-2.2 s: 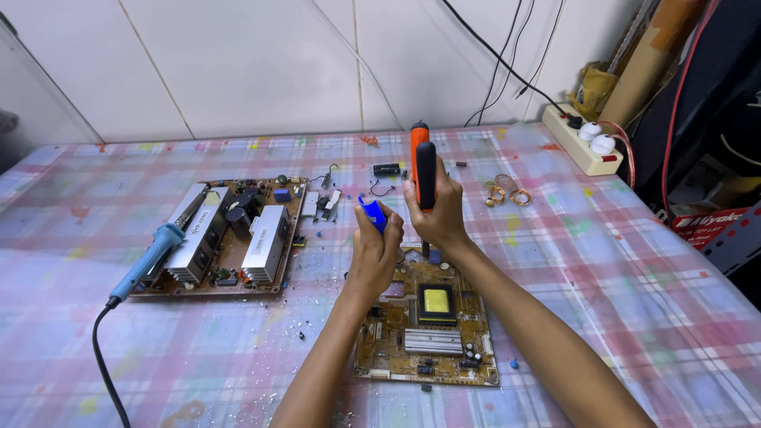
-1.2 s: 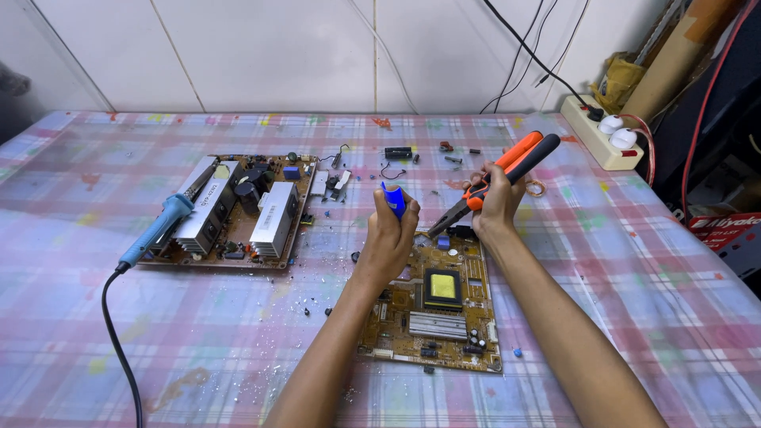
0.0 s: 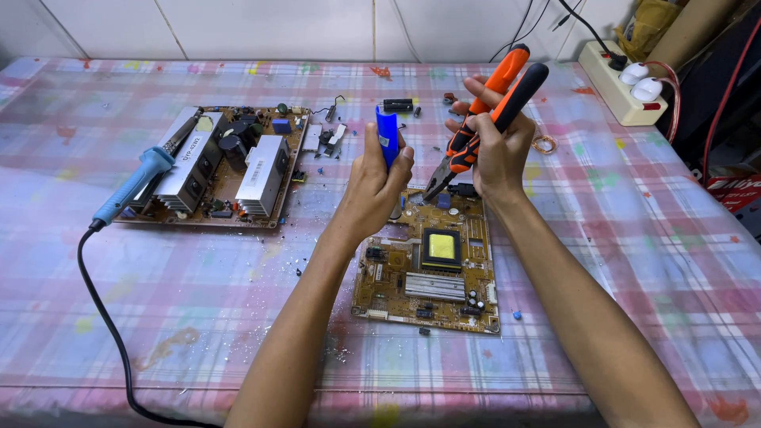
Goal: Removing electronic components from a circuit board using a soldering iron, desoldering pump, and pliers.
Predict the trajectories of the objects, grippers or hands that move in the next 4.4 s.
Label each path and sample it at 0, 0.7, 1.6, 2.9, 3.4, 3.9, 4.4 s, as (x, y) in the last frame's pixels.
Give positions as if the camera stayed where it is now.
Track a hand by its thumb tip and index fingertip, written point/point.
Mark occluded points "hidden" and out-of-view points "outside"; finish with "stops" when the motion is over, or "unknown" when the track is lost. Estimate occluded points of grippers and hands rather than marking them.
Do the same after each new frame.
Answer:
left hand: (410, 149)/(407, 149) (413, 151)/(406, 152) (415, 152)/(410, 151) (413, 151)/(410, 151) (395, 145)/(393, 141) (403, 152)/(401, 150) (401, 149)/(399, 147)
right hand: (469, 120)/(470, 80) (449, 128)/(445, 83) (478, 135)/(460, 71) (487, 132)/(462, 85) (489, 134)/(473, 76) (483, 131)/(470, 76) (467, 103)/(461, 84)

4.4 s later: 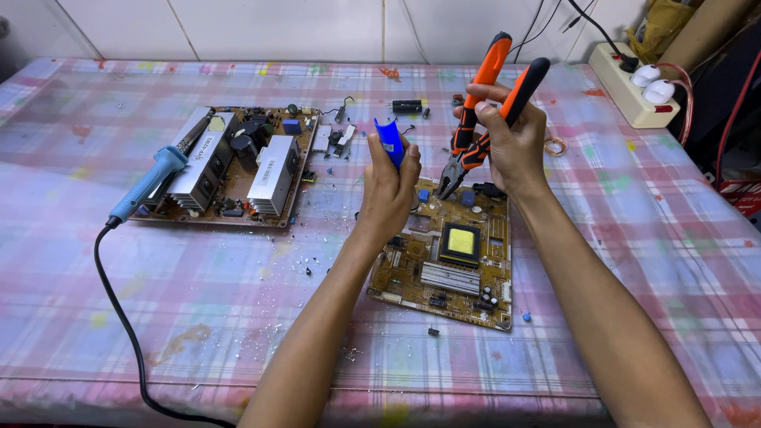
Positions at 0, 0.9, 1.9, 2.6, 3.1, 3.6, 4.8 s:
orange and black pliers: (483, 128) (439, 137) (479, 132) (475, 133) (471, 132) (460, 123) (460, 135)
blue desoldering pump: (395, 160) (395, 153) (398, 157) (425, 168) (418, 164) (430, 170) (392, 156)
left hand: (412, 149)/(410, 147) (412, 148)/(406, 145) (418, 150)/(411, 149) (446, 167)/(435, 154) (440, 160)/(428, 156) (448, 167)/(438, 157) (410, 146)/(402, 141)
right hand: (477, 104)/(472, 85) (423, 137)/(414, 135) (480, 108)/(462, 93) (469, 109)/(456, 103) (474, 94)/(460, 97) (445, 113)/(437, 103) (461, 106)/(448, 91)

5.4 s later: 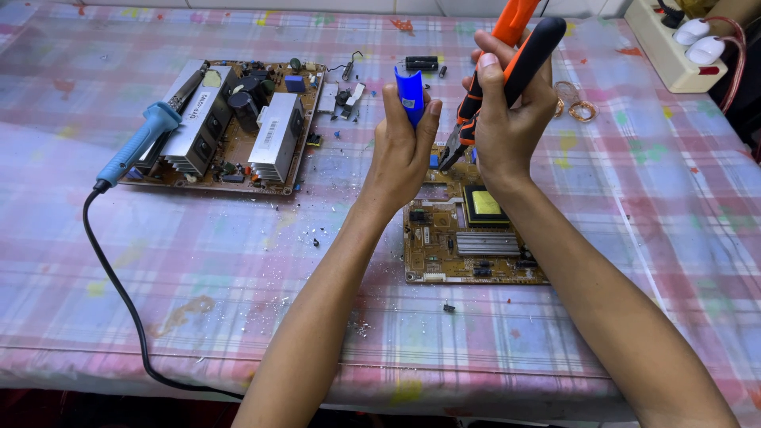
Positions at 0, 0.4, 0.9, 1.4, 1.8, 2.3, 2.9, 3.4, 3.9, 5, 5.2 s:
orange and black pliers: (490, 95) (484, 82) (490, 87) (503, 91) (436, 76) (458, 63) (476, 76) (442, 67) (479, 70) (547, 95) (550, 96)
blue desoldering pump: (413, 117) (409, 114) (412, 117) (419, 126) (395, 118) (397, 116) (408, 118) (401, 121) (398, 117) (397, 116) (412, 119)
left hand: (436, 107)/(421, 103) (431, 104)/(422, 104) (436, 101)/(428, 107) (442, 112)/(433, 118) (415, 101)/(409, 106) (413, 99)/(412, 103) (431, 106)/(419, 106) (422, 107)/(411, 91) (420, 102)/(408, 107) (414, 99)/(411, 97) (433, 106)/(430, 107)
right hand: (491, 57)/(476, 39) (482, 47)/(501, 51) (485, 40)/(473, 40) (508, 40)/(499, 36) (418, 46)/(417, 47) (448, 19)/(440, 31) (455, 58)/(451, 14) (417, 40)/(418, 45) (478, 27)/(478, 37) (556, 35)/(536, 62) (548, 51)/(547, 63)

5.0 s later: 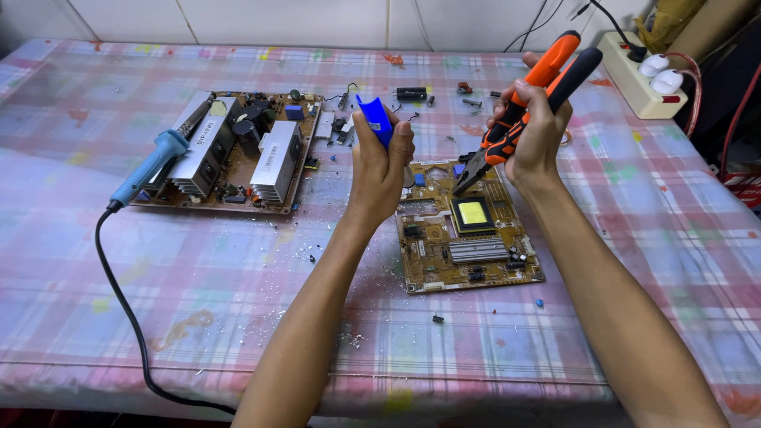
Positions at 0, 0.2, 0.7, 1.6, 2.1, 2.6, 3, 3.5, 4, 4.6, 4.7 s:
orange and black pliers: (516, 121) (520, 123) (522, 128) (504, 117) (481, 106) (471, 105) (459, 102) (458, 100) (469, 104) (491, 113) (487, 104)
blue desoldering pump: (385, 140) (398, 143) (402, 143) (403, 145) (402, 142) (408, 144) stops
left hand: (400, 125)/(398, 124) (416, 131)/(415, 133) (421, 132)/(417, 133) (419, 132)/(411, 131) (421, 129)/(418, 129) (427, 133)/(422, 132) (429, 134)/(413, 139) stops
right hand: (519, 72)/(505, 94) (515, 85)/(515, 95) (517, 100)/(527, 80) (512, 80)/(523, 77) (476, 77)/(476, 49) (462, 76)/(463, 44) (451, 66)/(443, 44) (452, 73)/(443, 44) (467, 80)/(461, 51) (498, 85)/(496, 59) (490, 79)/(485, 53)

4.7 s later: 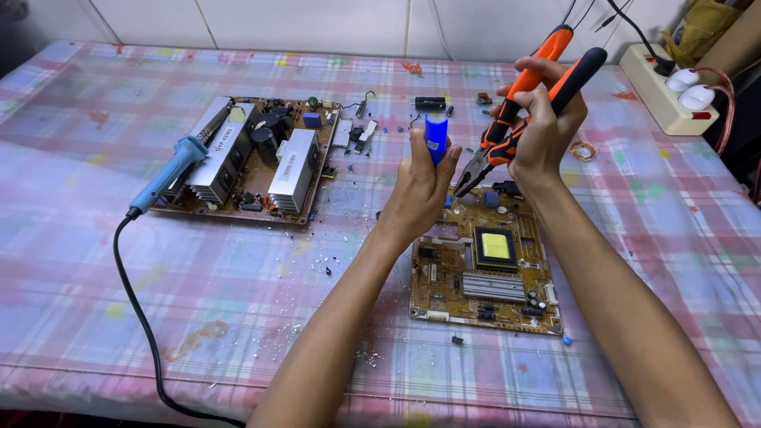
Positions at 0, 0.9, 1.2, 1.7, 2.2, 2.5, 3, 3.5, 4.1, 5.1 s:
orange and black pliers: (517, 121) (488, 120) (488, 121) (476, 117) (477, 113) (476, 119) (445, 91) (445, 83) (444, 94) (491, 131)
right hand: (521, 96)/(518, 69) (482, 103)/(475, 71) (479, 109)/(472, 69) (471, 103)/(459, 56) (469, 78)/(460, 77) (470, 88)/(502, 83) (422, 57)/(434, 84) (427, 48)/(445, 84) (428, 64)/(429, 87) (484, 135)/(473, 65)

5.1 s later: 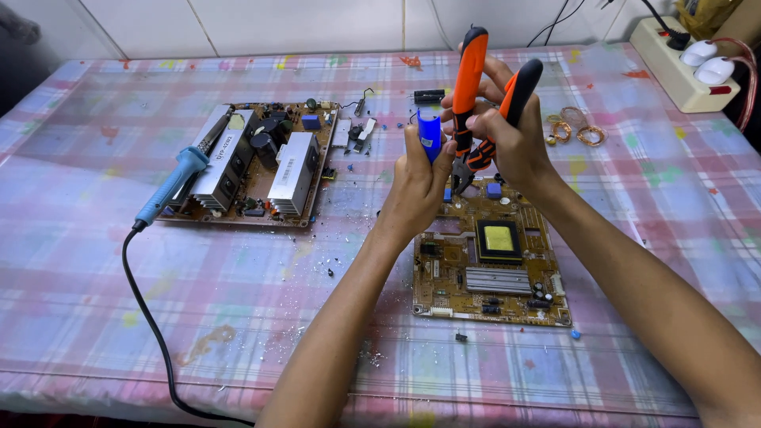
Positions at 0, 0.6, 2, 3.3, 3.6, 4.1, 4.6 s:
orange and black pliers: (483, 121) (490, 121) (508, 113) (507, 117) (506, 114) (494, 120) (488, 117)
left hand: (450, 145)/(436, 149) (449, 145)/(433, 150) (438, 139)/(424, 139) (445, 147)/(431, 147) stops
right hand: (475, 126)/(460, 55) (477, 100)/(455, 79) (509, 91)/(509, 57) (511, 87)/(523, 67) (510, 94)/(499, 62) (494, 96)/(485, 65) (477, 77)/(493, 32)

